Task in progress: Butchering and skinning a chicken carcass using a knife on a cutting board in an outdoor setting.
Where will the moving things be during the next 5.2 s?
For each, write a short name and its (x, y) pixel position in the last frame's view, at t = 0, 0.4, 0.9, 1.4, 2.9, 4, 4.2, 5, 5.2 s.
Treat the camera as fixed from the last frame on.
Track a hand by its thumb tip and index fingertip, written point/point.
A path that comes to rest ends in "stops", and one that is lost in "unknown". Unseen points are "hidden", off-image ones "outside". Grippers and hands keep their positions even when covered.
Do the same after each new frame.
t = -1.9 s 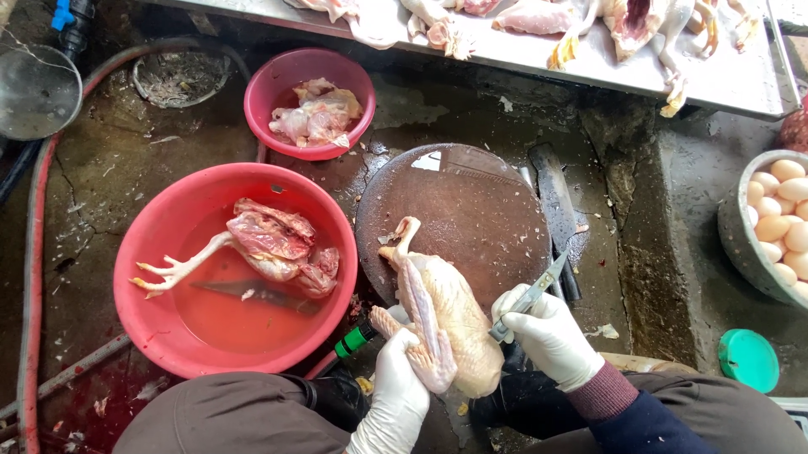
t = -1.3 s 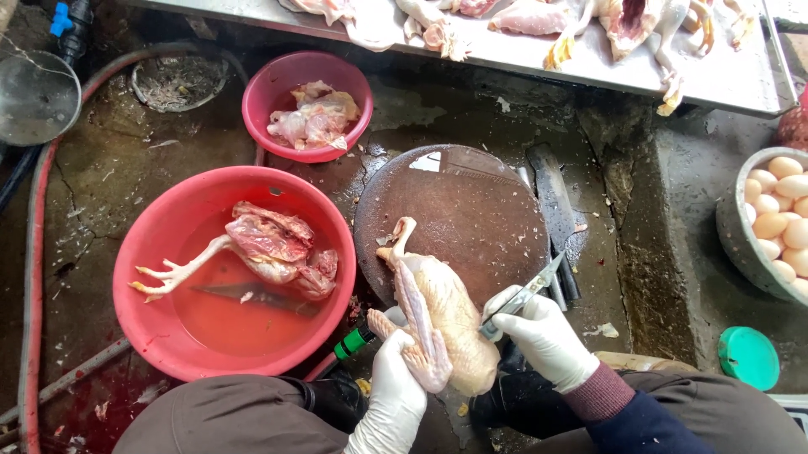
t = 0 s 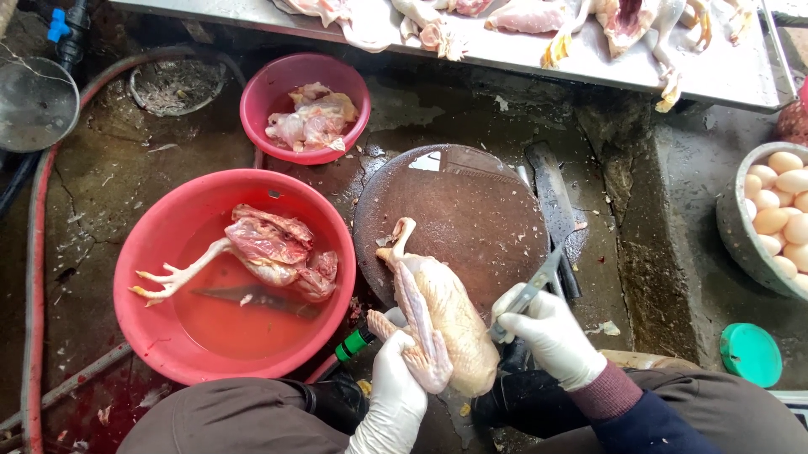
small pointed steel knife: (529, 293) (530, 292) (536, 289) (532, 291) (501, 308) (489, 311) (505, 300) (487, 331) (484, 331)
left hand: (414, 337)/(416, 318) (415, 338)/(415, 321) (416, 338)/(413, 329) (417, 338)/(412, 324) (423, 344)/(423, 324) (425, 345)/(425, 330) (426, 346)/(423, 328) (432, 347)/(422, 323) (433, 345)/(423, 328)
right hand: (500, 322)/(497, 316) (501, 321)/(498, 317) (507, 311)/(505, 308) (504, 315)/(502, 312) (481, 340)/(474, 335) (479, 344)/(473, 341) (481, 337)/(476, 333) (468, 352)/(460, 347) (466, 349)/(455, 346)

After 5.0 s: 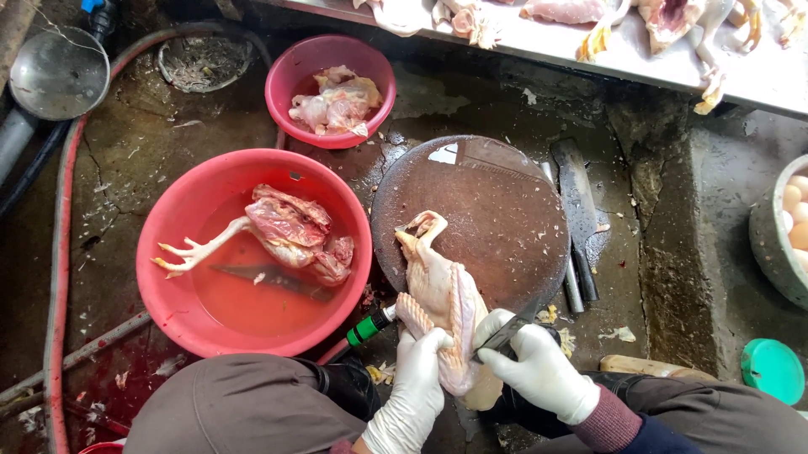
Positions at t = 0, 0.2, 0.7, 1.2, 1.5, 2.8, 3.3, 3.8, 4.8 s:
small pointed steel knife: (505, 332) (502, 331) (509, 320) (514, 314) (498, 325) hidden hidden (537, 294) (527, 297)
right hand: (484, 351)/(477, 346) (482, 348)/(472, 345) (483, 337)/(475, 335) (490, 335)/(481, 333) (479, 343)/(472, 344) unknown

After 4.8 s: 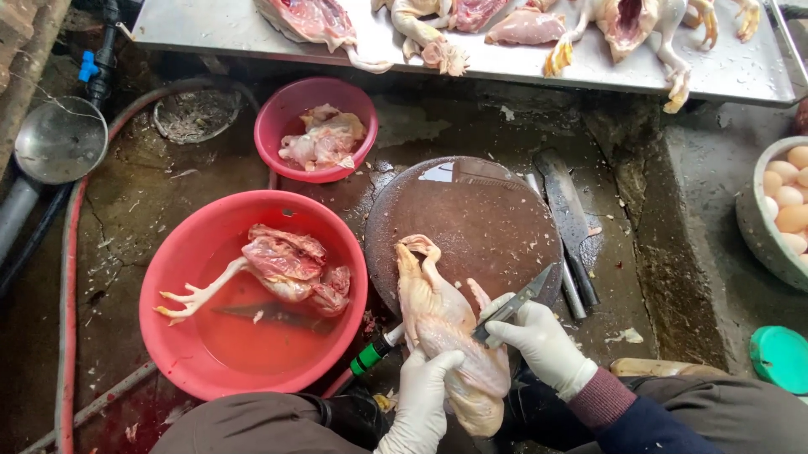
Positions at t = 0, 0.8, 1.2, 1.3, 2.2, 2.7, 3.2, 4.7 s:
plucked whole poultry carcass: (452, 338) (453, 338) (453, 338) (453, 337) (453, 334) (451, 307) (446, 299) (457, 305)
small pointed steel knife: (515, 303) (515, 300) (518, 298) (523, 295) (515, 294) (518, 296) (529, 287) (541, 291)
right hand: (485, 325)/(489, 341) (491, 324)/(487, 321) (492, 322)/(491, 316) (493, 321)/(490, 314) (493, 303)/(506, 322) (504, 294)/(498, 313) (517, 283)/(509, 302) (526, 281)/(522, 299)

